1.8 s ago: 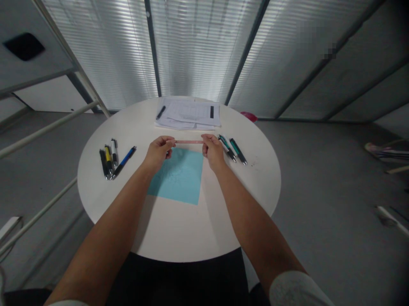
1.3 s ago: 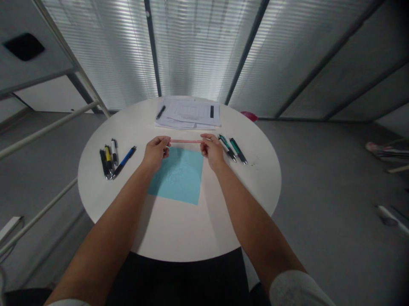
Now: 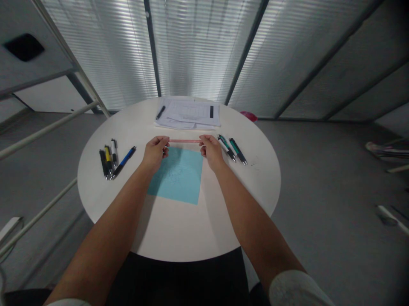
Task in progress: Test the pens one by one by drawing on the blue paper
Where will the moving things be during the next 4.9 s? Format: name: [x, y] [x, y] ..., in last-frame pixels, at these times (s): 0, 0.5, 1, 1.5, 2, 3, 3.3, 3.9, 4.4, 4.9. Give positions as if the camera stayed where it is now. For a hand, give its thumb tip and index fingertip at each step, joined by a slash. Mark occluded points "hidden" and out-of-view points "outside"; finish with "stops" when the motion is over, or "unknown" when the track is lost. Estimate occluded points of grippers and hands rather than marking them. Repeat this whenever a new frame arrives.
right hand: [202, 136]/[201, 138] [201, 136]/[197, 141] [200, 136]/[199, 139] [202, 135]/[199, 140] [203, 134]/[199, 140] [200, 137]/[197, 140] [199, 138]/[197, 139] [196, 137]/[196, 141] [193, 140]/[193, 145] [194, 143]/[194, 141]

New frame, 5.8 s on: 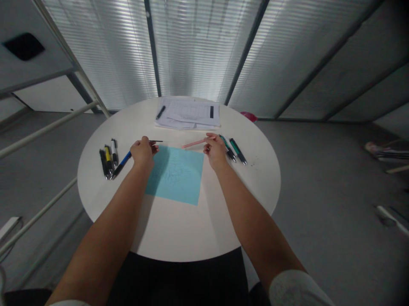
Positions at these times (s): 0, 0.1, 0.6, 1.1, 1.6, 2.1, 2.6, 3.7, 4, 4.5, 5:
pink pen barrel: [197, 143] [199, 143] [200, 141] [207, 141] [204, 135] [189, 146] [187, 146] [184, 146] stops
thin black ink refill: [155, 141] [155, 141] [155, 142] [155, 142] [156, 143] [164, 145] [167, 146] [173, 153] [174, 153] [176, 154] [177, 155]
left hand: [148, 137]/[147, 141] [148, 138]/[146, 141] [147, 138]/[146, 141] [147, 137]/[146, 142] [149, 138]/[149, 142] [158, 140]/[157, 144] [161, 141]/[160, 145] [162, 140]/[160, 144] [167, 142]/[165, 147] [182, 148]/[178, 155] [174, 146]/[172, 151]
right hand: [205, 138]/[207, 135] [204, 139]/[207, 135] [206, 137]/[209, 135] [213, 131]/[214, 133] [212, 134]/[215, 134] [197, 151]/[191, 150] [188, 151]/[187, 149] [185, 155]/[185, 156] stops

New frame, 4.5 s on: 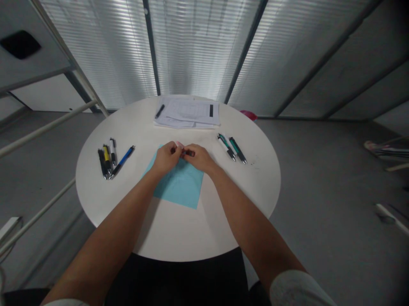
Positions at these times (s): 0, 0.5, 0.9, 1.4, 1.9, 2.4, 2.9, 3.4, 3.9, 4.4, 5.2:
pink pen barrel: [182, 144] [182, 144] [182, 144] [182, 144] [182, 144] [182, 144] [182, 144] [182, 144] [189, 149] [196, 138] [186, 154]
left hand: [182, 148]/[178, 154] [174, 145]/[172, 151] [175, 153]/[174, 154] [175, 153]/[175, 151] [174, 152]/[176, 149] [152, 137]/[156, 138] [148, 137]/[149, 139] [149, 138]/[151, 139] [154, 139]/[154, 140] stops
right hand: [181, 156]/[181, 155] [184, 156]/[183, 156] [184, 158]/[182, 157] [183, 158]/[182, 157] [185, 152]/[184, 153] [205, 138]/[201, 138] [211, 135]/[210, 137] [211, 136]/[209, 138] [190, 152]/[188, 149] [198, 143]/[195, 134] [184, 156]/[184, 155]

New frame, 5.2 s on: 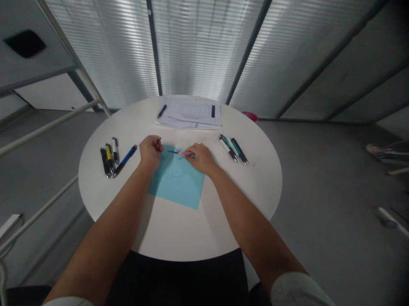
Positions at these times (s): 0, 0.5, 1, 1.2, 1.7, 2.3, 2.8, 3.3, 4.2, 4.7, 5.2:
pink pen barrel: [187, 154] [188, 153] [194, 144] [193, 146] [193, 142] [188, 146] [190, 146] [190, 147] [195, 141] [193, 143] [192, 144]
thin black ink refill: [175, 152] [177, 152] [180, 137] [177, 139] [166, 135] [162, 133] [165, 134] [170, 135] hidden hidden hidden
left hand: [158, 139]/[158, 140] [158, 140]/[158, 140] [164, 140]/[167, 138] [176, 142]/[178, 145] [171, 133]/[172, 137] [163, 129]/[166, 132] [167, 130]/[169, 134] [175, 136]/[178, 138] [181, 155]/[182, 155] [180, 153]/[182, 153] [182, 144]/[181, 147]
right hand: [186, 156]/[185, 155] [188, 154]/[186, 156] [190, 142]/[190, 146] [187, 144]/[187, 146] [187, 145]/[185, 138] [188, 148]/[179, 139] [185, 148]/[181, 144] [185, 147]/[182, 144] [191, 142]/[189, 139] [189, 144]/[186, 140] [189, 145]/[183, 141]

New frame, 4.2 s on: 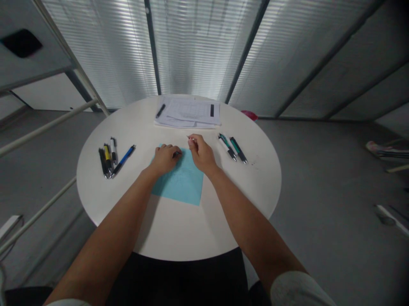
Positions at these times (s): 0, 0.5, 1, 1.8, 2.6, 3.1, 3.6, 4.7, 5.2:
pink pen barrel: [193, 141] [191, 144] [190, 144] [187, 149] [189, 150] stops
left hand: [180, 155]/[181, 155] [180, 153]/[181, 153] [181, 144]/[180, 147] [180, 144]/[180, 146] [180, 145]/[179, 147] [182, 147]/[182, 149] [183, 149]/[181, 149] [178, 154]/[179, 145] [179, 152]/[180, 151]
right hand: [190, 142]/[188, 138] [188, 144]/[185, 140] [188, 145]/[182, 141] [184, 149]/[179, 147] [184, 149]/[180, 148] [184, 150]/[182, 150] [184, 153]/[182, 150] [188, 148]/[187, 147] [187, 149]/[186, 148]

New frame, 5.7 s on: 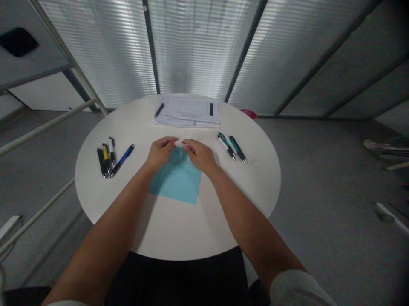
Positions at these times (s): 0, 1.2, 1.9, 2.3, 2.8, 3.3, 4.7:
small pink pen tip cone: [176, 142] [177, 142] [179, 144] [179, 146] [180, 146] [181, 149] [178, 144]
left hand: [174, 144]/[178, 140] [179, 143]/[179, 142] [180, 143]/[177, 145] [180, 145]/[178, 145] [181, 148]/[180, 147] [182, 149]/[181, 150] [181, 144]/[176, 149]
right hand: [186, 147]/[181, 142] [185, 148]/[180, 144] [184, 148]/[179, 145] [184, 149]/[179, 146] [184, 151]/[179, 149] [183, 153]/[183, 151] [184, 148]/[180, 146]

